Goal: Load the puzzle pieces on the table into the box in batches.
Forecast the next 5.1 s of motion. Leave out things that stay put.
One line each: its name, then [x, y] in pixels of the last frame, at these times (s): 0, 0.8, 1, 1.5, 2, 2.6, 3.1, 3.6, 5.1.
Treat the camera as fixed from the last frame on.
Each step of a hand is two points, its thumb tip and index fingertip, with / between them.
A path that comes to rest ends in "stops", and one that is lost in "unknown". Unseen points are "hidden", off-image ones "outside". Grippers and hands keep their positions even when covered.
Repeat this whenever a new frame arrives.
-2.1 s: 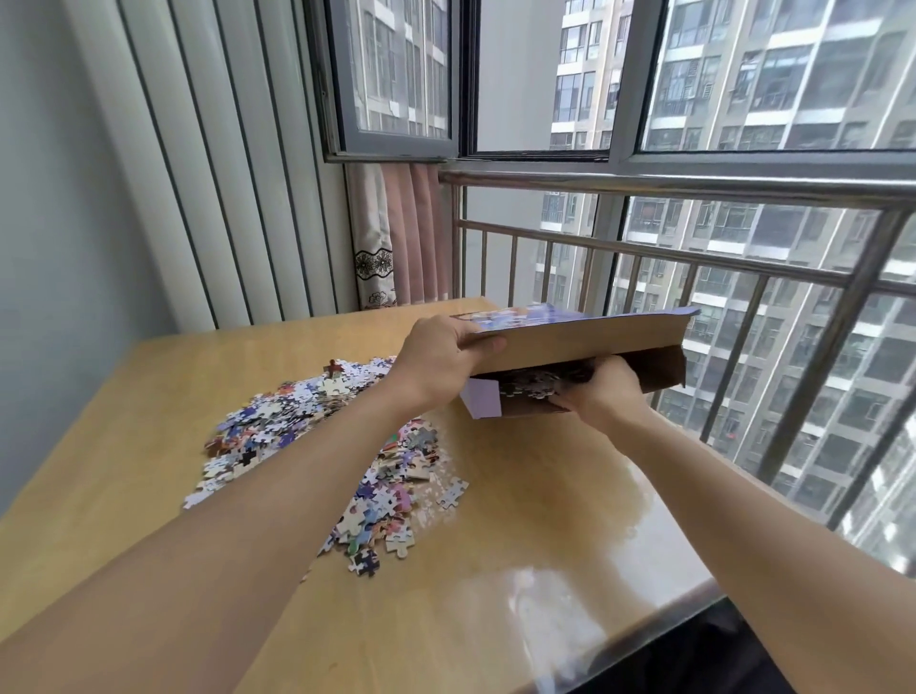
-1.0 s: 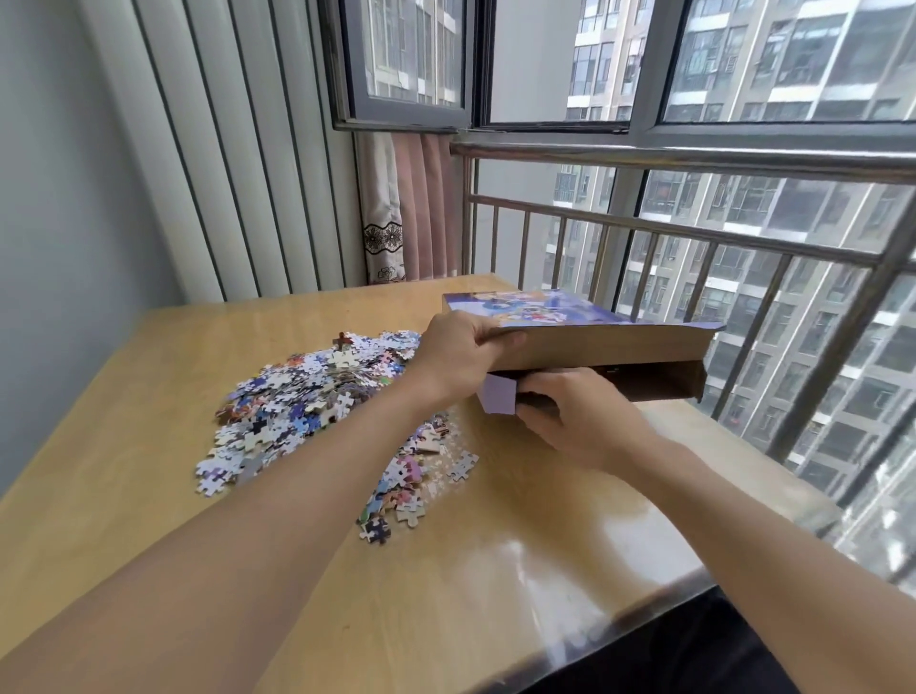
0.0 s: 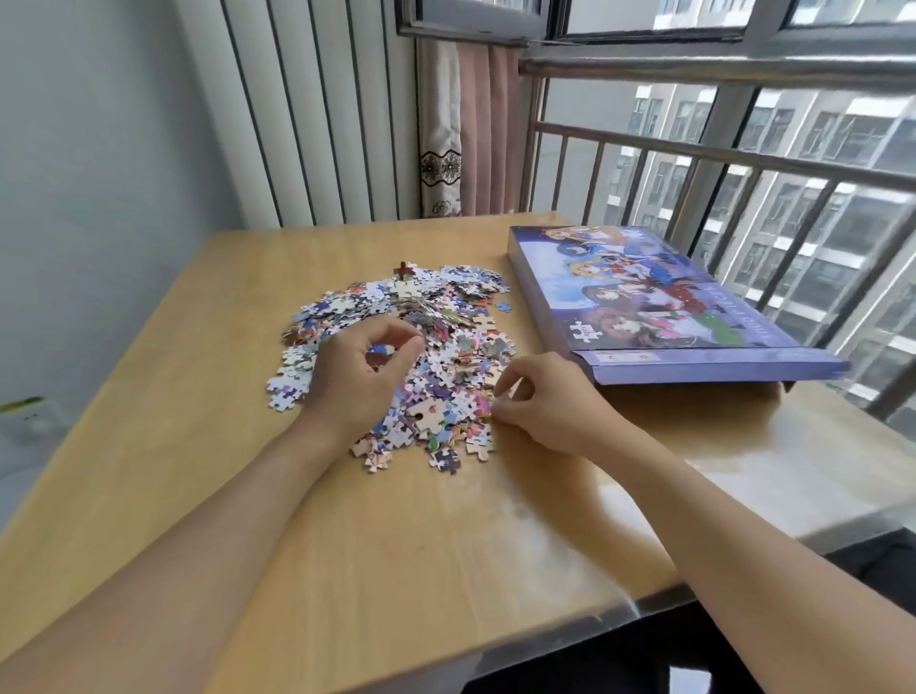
purple puzzle box: [644, 303] [644, 303] [644, 303] [644, 303] [644, 303] [644, 303] [644, 303] [644, 303] [627, 274]
second handful of puzzle pieces: hidden [417, 321] [410, 320] [407, 321] [400, 325] [394, 327] [417, 307] [417, 310] [610, 323]
left hand: [418, 339]/[422, 341] [367, 336]/[378, 317] [364, 329]/[373, 314] [361, 329]/[375, 311] [372, 337]/[371, 299] [393, 340]/[389, 303] [392, 330]/[373, 308] [406, 333]/[399, 321] [557, 345]/[564, 343]
right hand: [494, 403]/[499, 398] [401, 334]/[404, 294] [403, 347]/[404, 288] [404, 348]/[411, 297] [397, 352]/[403, 309] [399, 342]/[388, 308] [407, 322]/[412, 300] [409, 327]/[410, 313] [588, 302]/[580, 298]

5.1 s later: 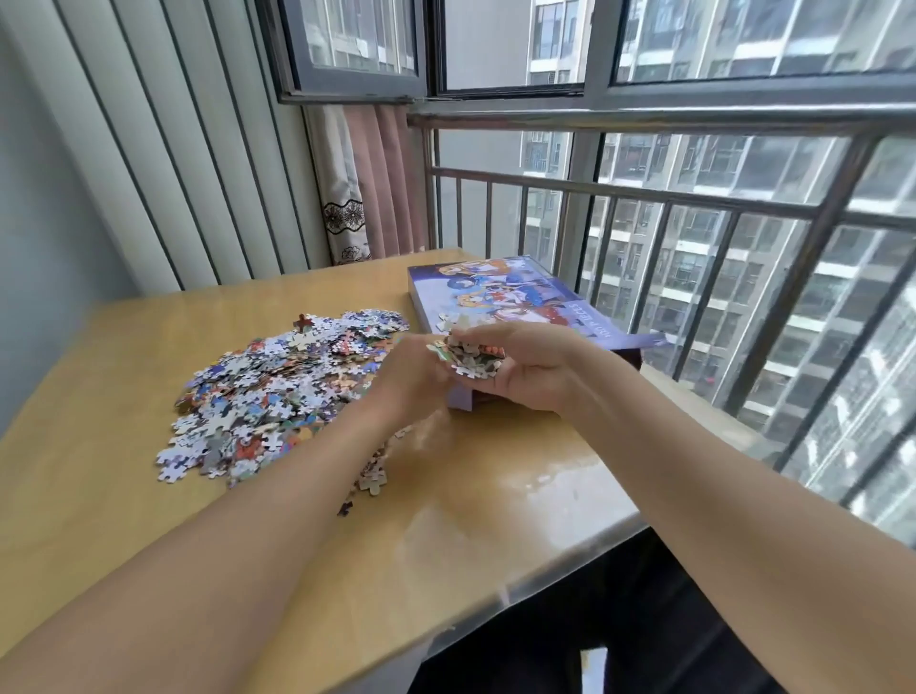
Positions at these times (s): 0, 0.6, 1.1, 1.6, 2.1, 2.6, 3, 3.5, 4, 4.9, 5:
purple puzzle box: [512, 303] [528, 299] [533, 297] [534, 265] [538, 252] [522, 190] [527, 214] [524, 304] [495, 309] stops
second handful of puzzle pieces: [469, 356] [517, 357] [501, 324] [495, 305] [495, 297] hidden hidden hidden hidden hidden hidden
left hand: [445, 377]/[451, 375] [453, 294]/[447, 294] [466, 286]/[467, 282] [450, 259]/[452, 253] [451, 237]/[455, 234] [404, 107]/[414, 134] [436, 154]/[431, 200] [461, 311]/[448, 342] [363, 371]/[354, 344] [236, 363]/[238, 359] [237, 365]/[244, 362]
right hand: [449, 340]/[444, 338] [499, 342]/[498, 340] [534, 281]/[515, 280] [505, 325]/[504, 307] [526, 295]/[522, 285] [547, 182]/[552, 186] [554, 251]/[543, 253] [521, 378]/[510, 360] [390, 398]/[390, 348] [294, 344]/[321, 320] [296, 361]/[319, 321]

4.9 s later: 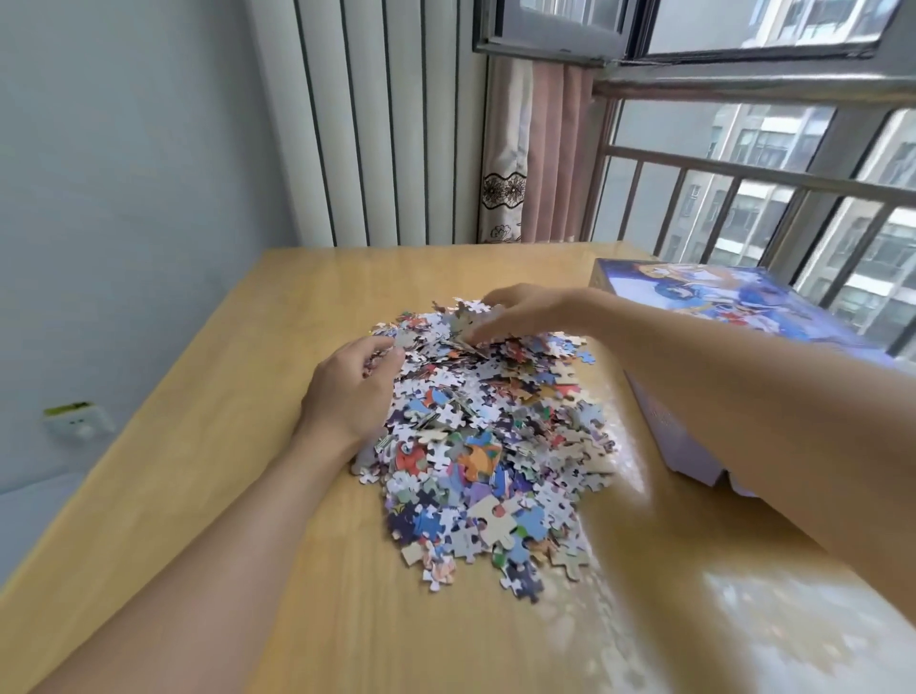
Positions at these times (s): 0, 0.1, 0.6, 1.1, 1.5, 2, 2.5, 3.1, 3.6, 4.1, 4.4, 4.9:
purple puzzle box: [730, 308] [730, 308] [730, 308] [730, 308] [730, 308] [730, 308] [730, 308] [730, 308] [730, 308] [849, 335] [859, 338] [893, 328]
third handful of puzzle pieces: [465, 329] [471, 332] [443, 330] [452, 353] [452, 350] [495, 301] [487, 361] [550, 357] [709, 339] [812, 417] [837, 413] [819, 360]
left hand: [397, 344]/[395, 338] [398, 347]/[402, 343] [383, 357]/[403, 340] [398, 361]/[423, 344] [393, 354]/[417, 340] [392, 354]/[415, 335] [460, 361]/[460, 322] [470, 371]/[473, 334] [672, 491]/[666, 375] [732, 311]/[722, 327] [736, 293]/[724, 312] [766, 270]/[754, 302]
right hand: [459, 332]/[483, 306] [459, 353]/[481, 307] [440, 361]/[454, 303] [452, 387]/[454, 322] [474, 368]/[488, 364] [487, 331]/[480, 321] [478, 361]/[463, 353] [521, 343]/[517, 345] [697, 310]/[673, 311] [795, 400]/[755, 384] [824, 377]/[798, 372] outside/[898, 275]

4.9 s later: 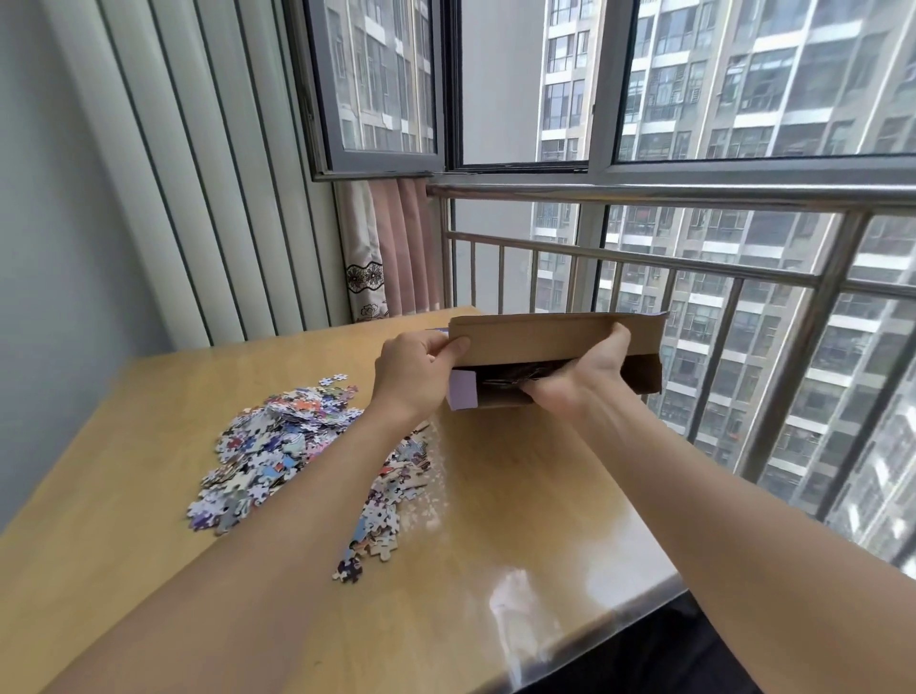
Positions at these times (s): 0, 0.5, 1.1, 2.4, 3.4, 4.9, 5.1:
purple puzzle box: [551, 353] [548, 331] [542, 317] [533, 362] [521, 380] stops
third handful of puzzle pieces: [515, 379] [520, 365] [502, 355] hidden hidden hidden hidden
left hand: [462, 334]/[467, 352] [451, 311]/[445, 336] [432, 295]/[439, 318] [479, 362]/[458, 403] [297, 438]/[313, 428] [322, 436]/[332, 437] [333, 453]/[339, 443]
right hand: [605, 310]/[546, 323] [553, 347]/[547, 343] [548, 364]/[545, 363] [543, 429]/[542, 409] [312, 506]/[339, 427] [355, 457]/[352, 441] [341, 488]/[348, 433]

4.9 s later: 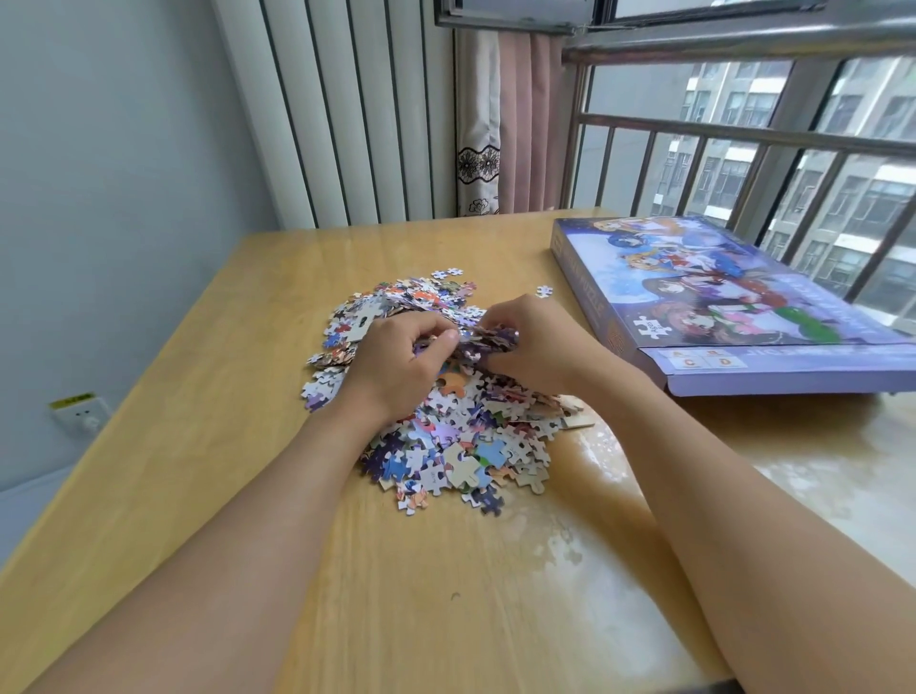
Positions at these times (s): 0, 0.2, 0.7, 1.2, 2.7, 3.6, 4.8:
purple puzzle box: [701, 296] [701, 296] [701, 296] [701, 296] [713, 277] [710, 285] [703, 291]
fourth handful of puzzle pieces: [487, 343] [491, 358] [487, 342] [559, 339] [719, 336] hidden hidden
left hand: [452, 330]/[461, 334] [463, 353]/[470, 342] [447, 324]/[467, 323] [464, 357]/[483, 302] [675, 269]/[659, 293] [675, 275]/[665, 285] [462, 347]/[459, 330]
right hand: [485, 361]/[482, 343] [471, 395]/[477, 333] [492, 358]/[495, 338] [543, 347]/[545, 339] [892, 273]/[771, 260] [681, 358]/[684, 346] [545, 426]/[534, 406]

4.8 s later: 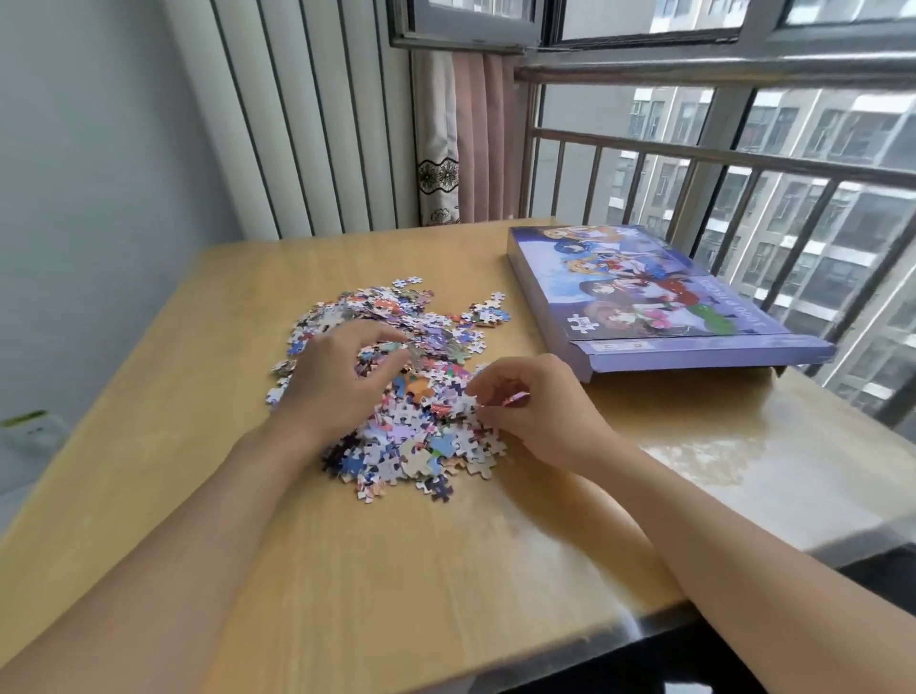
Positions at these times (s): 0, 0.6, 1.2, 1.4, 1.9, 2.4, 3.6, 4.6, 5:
fifth handful of puzzle pieces: hidden [453, 399] [439, 394] [435, 387] [406, 385] [412, 377] [438, 363] [572, 418] [648, 423]
left hand: [407, 351]/[405, 336] [389, 341]/[399, 328] [382, 333]/[393, 326] [382, 334]/[393, 325] [348, 316]/[373, 310] [321, 303]/[362, 298] [411, 350]/[403, 316] [452, 365]/[464, 329] [572, 349]/[601, 339]
right hand: [483, 418]/[472, 401] [429, 463]/[443, 355] [418, 374]/[434, 362] [397, 348]/[425, 351] [363, 365]/[376, 372] [402, 386]/[407, 380] [421, 358]/[414, 361] [540, 418]/[535, 417] [628, 417]/[620, 411]

